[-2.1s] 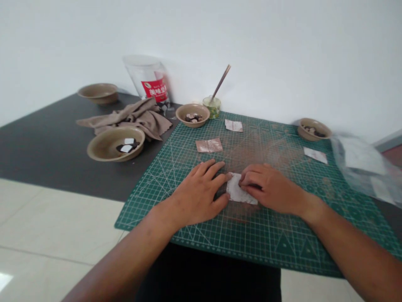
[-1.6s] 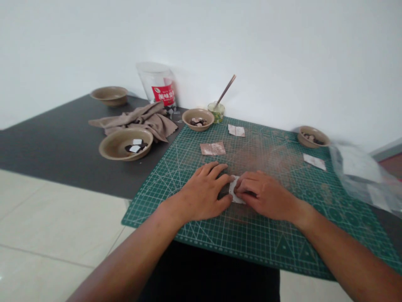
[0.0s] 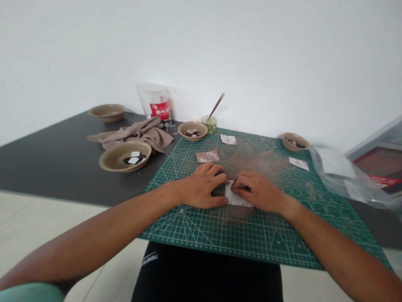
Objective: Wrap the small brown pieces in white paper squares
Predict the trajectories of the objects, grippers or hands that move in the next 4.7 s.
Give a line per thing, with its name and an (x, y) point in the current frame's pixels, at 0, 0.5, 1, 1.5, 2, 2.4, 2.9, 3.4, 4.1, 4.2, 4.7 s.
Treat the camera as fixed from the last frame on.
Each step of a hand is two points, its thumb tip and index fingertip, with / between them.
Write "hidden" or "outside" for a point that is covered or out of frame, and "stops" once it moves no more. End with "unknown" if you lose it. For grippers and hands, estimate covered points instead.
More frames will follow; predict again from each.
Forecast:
small brown piece: (234, 187) (232, 195) (238, 188) (234, 200) (235, 186) (233, 186) (236, 205) (233, 186) (237, 182) (241, 192) (232, 195)
right hand: (233, 194)/(233, 197) (237, 196)/(237, 199) (238, 195)/(238, 198) (237, 200)/(236, 203) (240, 195)/(239, 198) (237, 194)/(237, 197) (235, 203)/(236, 206) (237, 194)/(236, 197) (239, 190)/(239, 194) (239, 195)/(240, 200) (237, 194)/(237, 198)

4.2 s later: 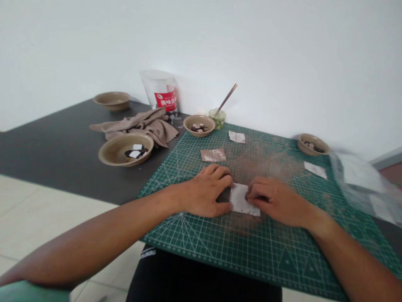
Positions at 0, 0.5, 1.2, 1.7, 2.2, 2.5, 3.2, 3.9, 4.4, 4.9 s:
small brown piece: (247, 197) (238, 199) (240, 206) (245, 186) (247, 204) (247, 190) (249, 190) (245, 185) (247, 205) (237, 197)

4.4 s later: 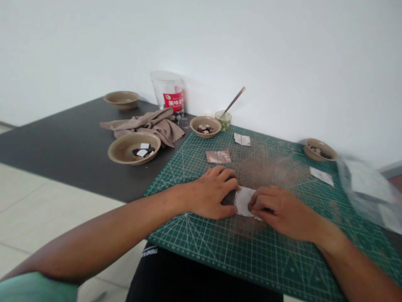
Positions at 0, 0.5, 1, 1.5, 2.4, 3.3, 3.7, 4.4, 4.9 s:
small brown piece: (251, 207) (241, 199) (252, 195) (247, 212) (247, 188) (251, 208) (254, 189) (253, 179) (262, 149)
left hand: (234, 210)/(238, 190) (234, 210)/(238, 190) (235, 210)/(238, 190) (235, 210)/(238, 190) (235, 210)/(238, 190) (235, 210)/(239, 190) (240, 208)/(244, 186) (253, 186)/(253, 179) (259, 153)/(269, 149)
right hand: (252, 206)/(251, 210) (248, 203)/(248, 207) (251, 203)/(252, 207) (248, 207)/(249, 211) (250, 197)/(251, 201) (250, 207)/(250, 212) (255, 189)/(255, 192) (261, 179)/(260, 182) (269, 148)/(267, 149)

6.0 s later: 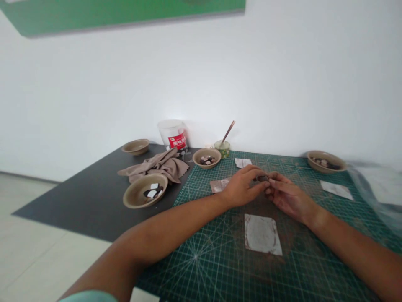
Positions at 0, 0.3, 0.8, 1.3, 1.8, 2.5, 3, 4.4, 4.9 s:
left hand: (266, 184)/(268, 177) (266, 183)/(269, 179) (264, 178)/(268, 179) (264, 184)/(269, 178) (261, 179)/(269, 173) (255, 171)/(258, 163) (258, 182)/(264, 171) (263, 187)/(265, 181) (266, 186)/(265, 180)
right hand: (269, 182)/(268, 177) (270, 179)/(269, 178) (269, 180)/(269, 178) (269, 178)/(267, 176) (268, 179)/(268, 178) (271, 186)/(267, 187) (269, 181)/(270, 184) (264, 185)/(264, 184) (266, 180)/(264, 185)

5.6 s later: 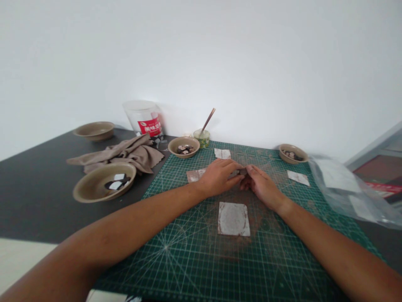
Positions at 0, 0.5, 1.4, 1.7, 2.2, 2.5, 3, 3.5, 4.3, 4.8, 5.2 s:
left hand: (242, 178)/(242, 170) (239, 174)/(241, 166) (209, 162)/(210, 158) (208, 162)/(211, 157) (212, 161)/(210, 160) (208, 153)/(212, 148) (202, 141)/(206, 138) (211, 161)/(216, 161) (234, 178)/(236, 168) (236, 181)/(238, 172) (235, 182)/(238, 173)

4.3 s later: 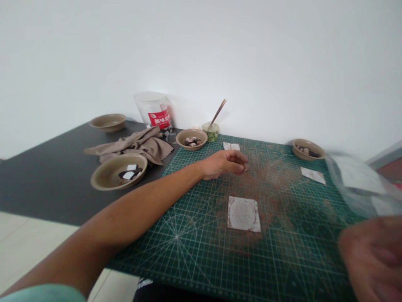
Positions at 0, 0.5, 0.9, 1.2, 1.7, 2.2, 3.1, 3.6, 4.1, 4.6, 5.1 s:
white paper square with a circular smudge: (244, 214) (244, 214) (244, 214) (244, 214) (244, 214) (245, 194) (247, 188) (248, 187) stops
left hand: (244, 172)/(246, 163) (247, 176)/(248, 167) (246, 177)/(248, 168) (244, 178)/(246, 169) (243, 171)/(245, 164) (241, 171)/(245, 166) (239, 194)/(239, 182) (239, 194)/(236, 183) (240, 193)/(244, 177) (241, 194)/(243, 178) (245, 184)/(242, 178)

